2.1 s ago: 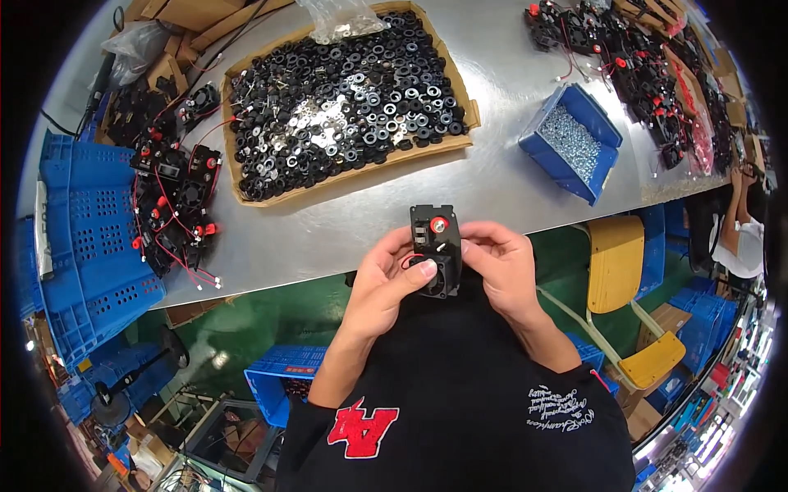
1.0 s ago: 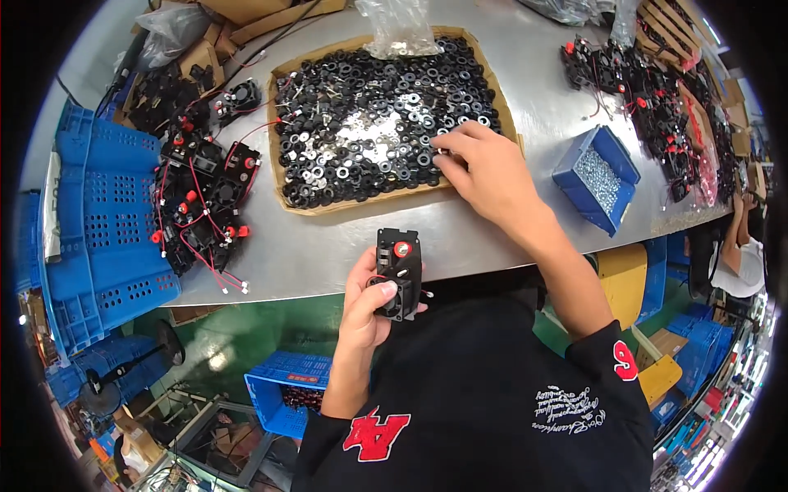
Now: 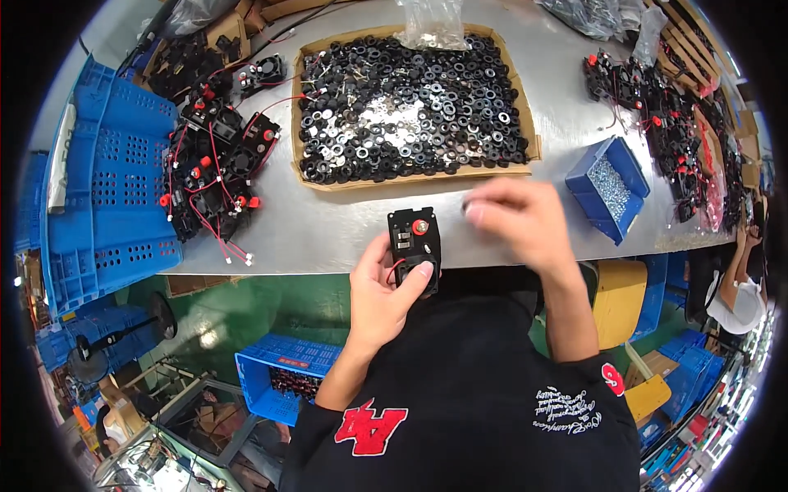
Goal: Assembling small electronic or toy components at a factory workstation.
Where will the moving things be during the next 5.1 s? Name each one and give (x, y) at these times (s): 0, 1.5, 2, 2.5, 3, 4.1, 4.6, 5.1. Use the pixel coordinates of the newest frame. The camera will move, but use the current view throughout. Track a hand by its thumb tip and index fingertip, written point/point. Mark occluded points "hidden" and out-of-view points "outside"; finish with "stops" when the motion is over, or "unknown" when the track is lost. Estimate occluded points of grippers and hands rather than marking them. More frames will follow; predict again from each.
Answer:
black fan module with red knob: (415, 248) (442, 242) (443, 241) (443, 241) (442, 241) (426, 239) (433, 237) (448, 237)
small black plastic washer: (467, 208) (451, 242) (452, 242) (452, 239) (451, 241) hidden hidden hidden
left hand: (430, 264)/(417, 229) (452, 254)/(442, 224) (453, 254)/(445, 224) (454, 253)/(445, 225) (454, 253)/(444, 227) (433, 252)/(426, 228) (445, 252)/(433, 224) (459, 250)/(444, 223)
right hand: (474, 208)/(472, 200) (406, 117)/(408, 117) (410, 109)/(406, 99) (413, 112)/(414, 104) (466, 175)/(463, 162) (572, 215)/(574, 208) (618, 190)/(618, 184) (488, 246)/(484, 236)

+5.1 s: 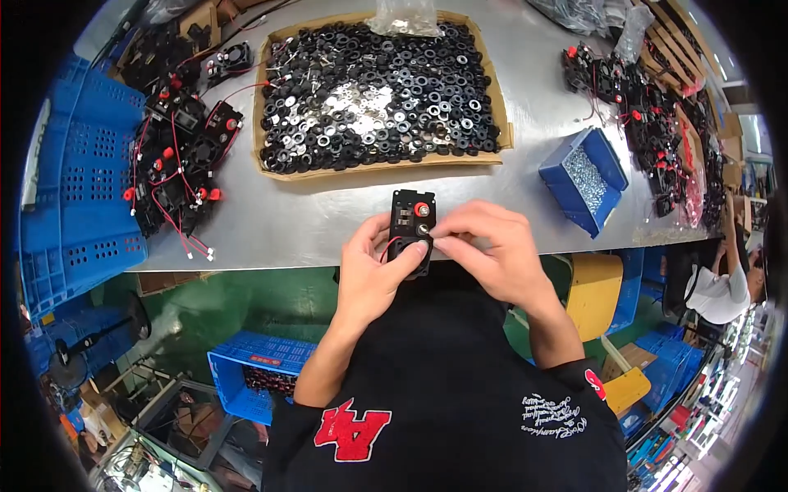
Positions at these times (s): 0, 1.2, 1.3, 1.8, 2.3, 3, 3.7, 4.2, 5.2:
black fan module with red knob: (412, 230) (429, 232) (430, 233) (438, 239) (446, 237) (445, 236) (451, 230) (455, 231) (450, 223)
small silver nut: (427, 230) (445, 230) (446, 230) (457, 236) (461, 230) (471, 228) (466, 222) (468, 219) (485, 218)
left hand: (424, 243)/(409, 215) (440, 249)/(416, 218) (442, 248)/(419, 217) (450, 257)/(426, 220) (452, 249)/(439, 215) (456, 253)/(431, 217) (461, 243)/(444, 206) (458, 240)/(448, 209) (461, 235)/(447, 211)
right hand: (454, 239)/(449, 228) (455, 233)/(453, 223) (459, 232)/(455, 221) (470, 237)/(463, 224) (473, 239)/(474, 223) (482, 232)/(476, 220) (476, 232)/(474, 219) (478, 225)/(471, 215) (498, 221)/(497, 211)

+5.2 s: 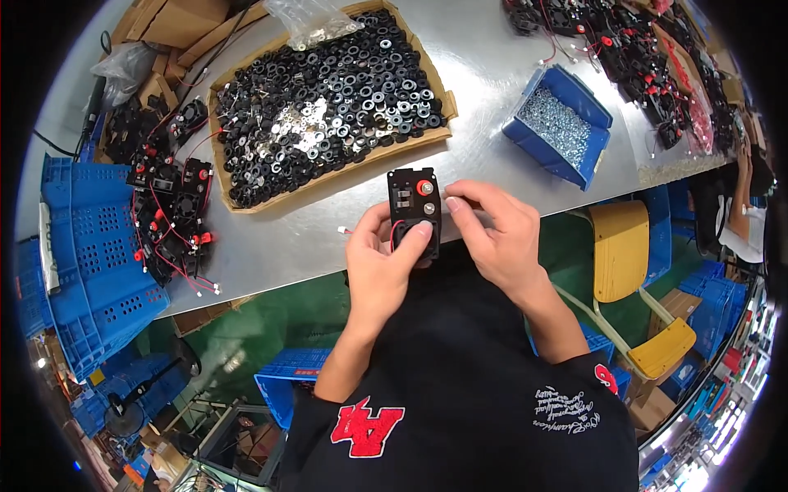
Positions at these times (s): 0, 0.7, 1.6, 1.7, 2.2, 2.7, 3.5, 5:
black fan module with red knob: (415, 214) (413, 212) (417, 213) (417, 210) (423, 214) (417, 212) (400, 210) (149, 185)
small silver nut: (447, 200) (458, 203) (433, 201) (433, 199) (441, 197) (433, 200) (413, 209) hidden
left hand: (427, 224)/(412, 201) (428, 224)/(411, 201) (430, 221)/(395, 192) (429, 218)/(394, 192) (430, 223)/(400, 196) (429, 222)/(396, 194) (411, 223)/(393, 196) (148, 189)/(127, 196)
right hand: (463, 200)/(458, 190) (471, 205)/(463, 191) (444, 205)/(437, 195) (443, 204)/(438, 195) (446, 198)/(445, 192) (451, 214)/(443, 191) (455, 209)/(449, 188) unknown

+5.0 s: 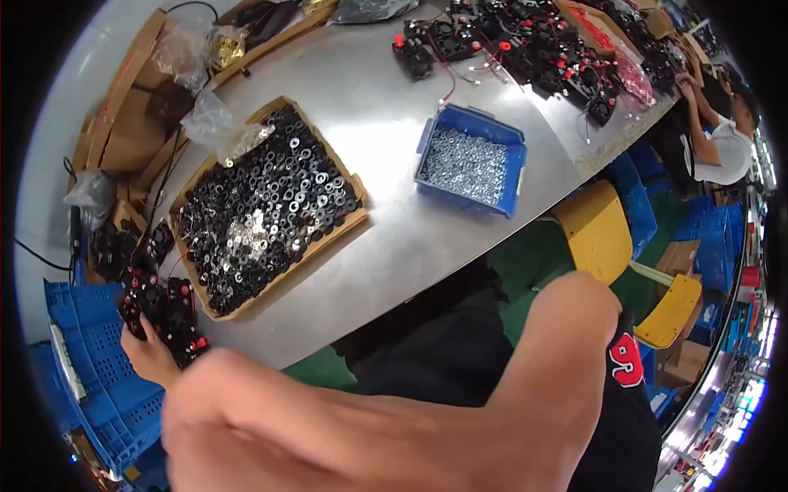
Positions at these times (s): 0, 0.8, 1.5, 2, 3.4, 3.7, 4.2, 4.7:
black fan module with red knob: (140, 315) (182, 338) (200, 344) stops
black fan module with red knob: hidden (541, 64) (309, 287) (332, 345) (358, 336) (372, 328) (375, 329) (370, 243)
left hand: (141, 318)/(124, 325) (201, 332)/(164, 342) (197, 336)/(171, 347) (284, 409)/(300, 384) (415, 374)/(458, 392) (418, 361)/(453, 403) (404, 365)/(451, 369) (355, 309)/(386, 298)
right hand: outside (543, 40)/(537, 42) (335, 275)/(326, 282) (344, 334)/(334, 333) (386, 345)/(356, 334) (395, 343)/(367, 330) (392, 352)/(368, 327) (379, 269)/(369, 239)

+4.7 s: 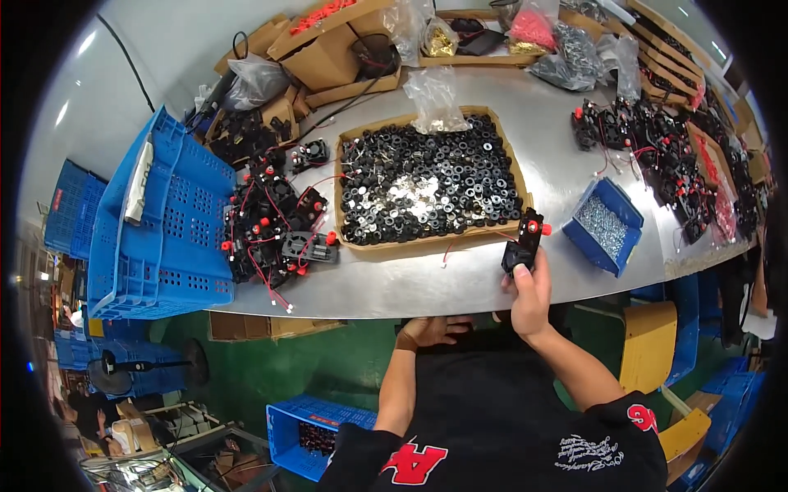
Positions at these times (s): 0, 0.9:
black fan module with red knob: (523, 244) (394, 332)
left hand: (449, 304)/(474, 311) (415, 333)/(385, 304)
right hand: (523, 265)/(521, 242) (383, 220)/(399, 225)

